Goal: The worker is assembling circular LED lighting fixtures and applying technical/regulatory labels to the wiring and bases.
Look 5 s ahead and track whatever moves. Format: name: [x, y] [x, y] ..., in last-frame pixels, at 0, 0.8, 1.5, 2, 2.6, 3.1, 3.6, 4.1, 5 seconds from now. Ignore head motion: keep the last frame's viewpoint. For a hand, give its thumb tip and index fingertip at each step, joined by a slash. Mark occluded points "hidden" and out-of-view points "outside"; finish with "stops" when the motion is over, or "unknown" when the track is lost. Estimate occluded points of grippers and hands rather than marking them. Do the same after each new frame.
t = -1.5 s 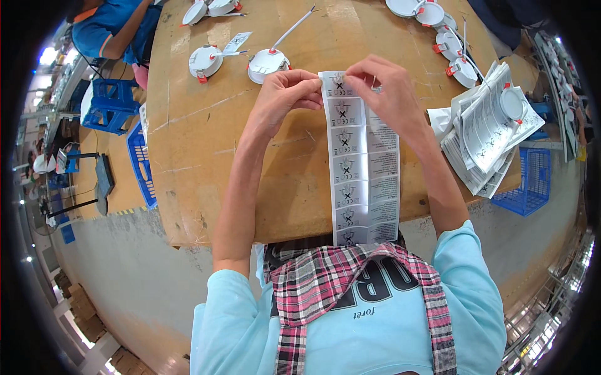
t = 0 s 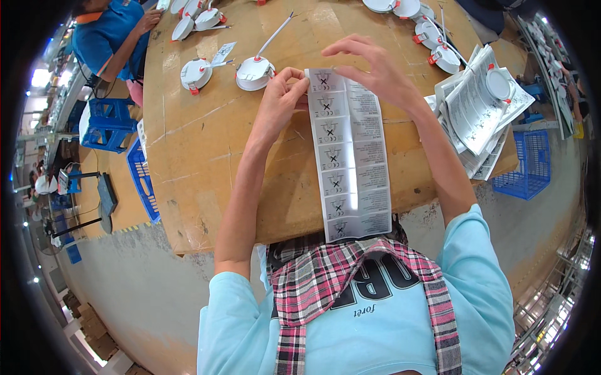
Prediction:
silver warning label: [338, 80] [355, 88] [383, 55] [425, 54] [345, 89] [308, 112] [335, 81] [289, 109] [272, 99]
round white LED downlight with cable: [254, 73] [254, 73] [254, 73] [248, 76] [257, 118] [257, 118] [260, 117] [278, 148] [278, 148]
left hand: [308, 78]/[310, 82] [326, 77]/[335, 83] [318, 69]/[315, 74] [299, 70]/[292, 54] [320, 133]/[281, 103] [323, 118]/[324, 112] [280, 120]/[252, 97] [230, 119]/[239, 103] [253, 94]/[257, 96]
right hand: [338, 69]/[329, 54] [343, 83]/[330, 72] [399, 42]/[394, 41] [442, 24]/[435, 22] [350, 65]/[341, 60] [338, 97]/[336, 77] [356, 82]/[356, 81] [312, 104]/[314, 106] [289, 91]/[288, 81]

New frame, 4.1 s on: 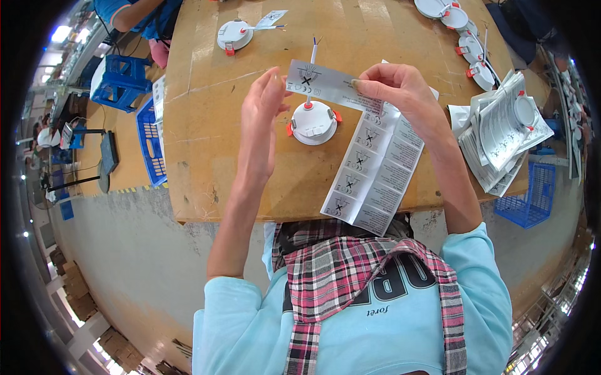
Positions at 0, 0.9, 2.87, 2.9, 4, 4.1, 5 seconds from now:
silver warning label: [334, 86] [315, 74] [321, 74] [320, 74] [326, 76] [327, 76] [306, 73]
round white LED downlight with cable: [314, 123] [314, 123] [314, 123] [314, 123] [312, 124] [311, 122] [301, 120]
left hand: [278, 81]/[282, 70] [296, 64]/[298, 68] [306, 66]/[309, 66] [307, 67]/[309, 66] [314, 69]/[315, 65] [315, 69]/[317, 65] [310, 59]/[321, 58]
right hand: [361, 86]/[359, 89] [335, 70]/[334, 59] [342, 69]/[342, 61] [342, 69]/[342, 61] [323, 54]/[329, 65] [324, 55]/[330, 65] [325, 72]/[327, 69]

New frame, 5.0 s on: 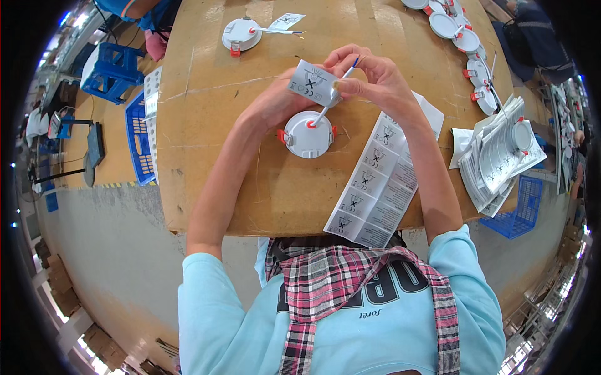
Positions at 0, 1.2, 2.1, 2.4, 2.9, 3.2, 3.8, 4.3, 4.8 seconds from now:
silver warning label: [315, 83] [325, 74] [328, 71] [330, 69] [313, 85] [319, 91] [315, 114] [351, 127] [341, 101]
round white LED downlight with cable: [308, 134] [316, 132] [318, 132] [321, 126] [327, 142] [329, 144] [328, 146] [331, 154] [331, 154]
left hand: [319, 68]/[329, 68] [311, 60]/[322, 61] [312, 52]/[325, 51] [299, 86]/[294, 71] [331, 130]/[319, 117] [318, 87]/[286, 65] [341, 64]/[332, 63] [312, 56]/[324, 62] [332, 101]/[324, 104]
right hand: [337, 86]/[338, 82] [343, 75]/[345, 73] [346, 72]/[348, 70] [347, 73]/[349, 68] [342, 86]/[341, 72] [340, 86]/[343, 80] [348, 119]/[350, 116] [370, 120]/[372, 114] [361, 97]/[367, 69]

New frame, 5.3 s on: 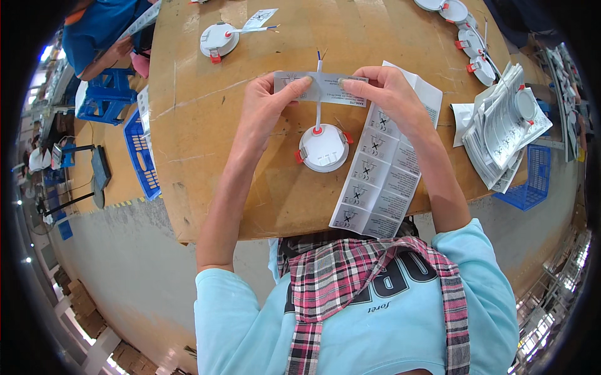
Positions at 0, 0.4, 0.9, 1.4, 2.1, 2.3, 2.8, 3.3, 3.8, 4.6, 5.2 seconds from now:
silver warning label: [320, 88] [321, 86] [320, 87] [322, 86] [325, 83] [322, 84] [327, 88] [323, 86] [310, 93] [305, 81] [309, 73]
round white LED downlight with cable: [323, 148] [323, 148] [323, 148] [323, 148] [331, 142] [331, 144] [329, 150] [317, 141] [317, 144] [319, 138] [316, 137]
left hand: [306, 82]/[306, 85] [307, 78]/[308, 81] [305, 80]/[308, 82] [312, 93]/[310, 83] [321, 94]/[318, 79] [324, 97]/[321, 82] [315, 78]/[322, 81] [301, 72]/[312, 73] [327, 74]/[340, 62] [303, 79]/[310, 71] [300, 75]/[306, 71]
right hand: [344, 86]/[347, 92] [344, 82]/[348, 90] [345, 83]/[348, 87] [349, 82]/[350, 86] [336, 66]/[339, 59] [327, 77]/[333, 81] [332, 82]/[336, 84] [329, 79]/[331, 83] [335, 90]/[328, 84] [329, 79]/[324, 65] [330, 66]/[335, 65]

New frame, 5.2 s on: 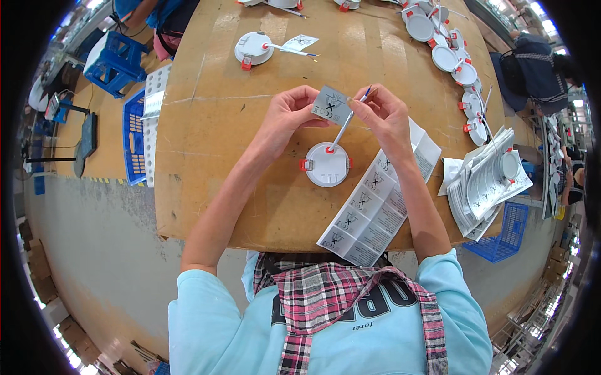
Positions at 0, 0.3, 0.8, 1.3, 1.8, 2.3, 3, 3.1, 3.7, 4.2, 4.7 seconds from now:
silver warning label: [332, 105] [333, 104] [335, 102] [337, 100] [339, 101] [341, 98] [330, 104] [330, 103] [339, 93] [327, 88] [274, 59]
round white LED downlight with cable: [327, 164] [327, 163] [328, 162] [329, 162] [329, 164] [332, 160] [327, 165] [327, 165] [333, 151] [318, 146] [256, 113]
left hand: [324, 105]/[329, 103] [325, 104]/[327, 103] [320, 99]/[326, 100] [320, 97]/[329, 98] [330, 98]/[332, 99] [315, 87]/[323, 86] [319, 89]/[323, 91] [321, 90]/[325, 93] [341, 164]/[331, 129] [322, 154]/[313, 124] [273, 126]/[262, 93]
right hand: [353, 104]/[356, 104] [354, 103]/[357, 102] [355, 102]/[358, 101] [356, 101]/[359, 99] [356, 100]/[359, 93] [356, 99]/[352, 109] [346, 101]/[342, 109] [345, 103]/[341, 111] [361, 89]/[354, 106] [362, 88]/[356, 103] [442, 63]/[442, 56]

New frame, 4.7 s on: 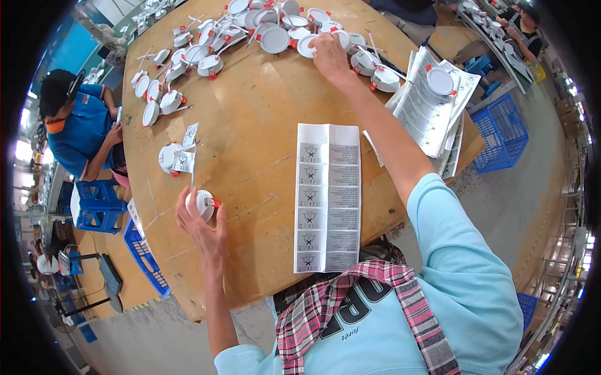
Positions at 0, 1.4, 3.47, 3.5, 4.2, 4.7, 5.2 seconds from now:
silver warning label: hidden [307, 162] [312, 153] [312, 153] [308, 155] [318, 152] [389, 157]
round white LED downlight with cable: [200, 204] [188, 200] stops
round white LED downlight with cable: [309, 46] [246, 188] [238, 185] stops
left hand: [216, 206]/[193, 190] [253, 189]/[250, 165] [292, 149]/[302, 156] [292, 149]/[301, 156] [292, 150]/[302, 160] [286, 142]/[284, 154] [301, 127]/[283, 121]
right hand: [316, 50]/[312, 43] [228, 125]/[229, 130] [308, 158]/[311, 153] [308, 159]/[311, 153] [308, 162]/[311, 155] [326, 157]/[330, 152] [401, 121]/[399, 114]

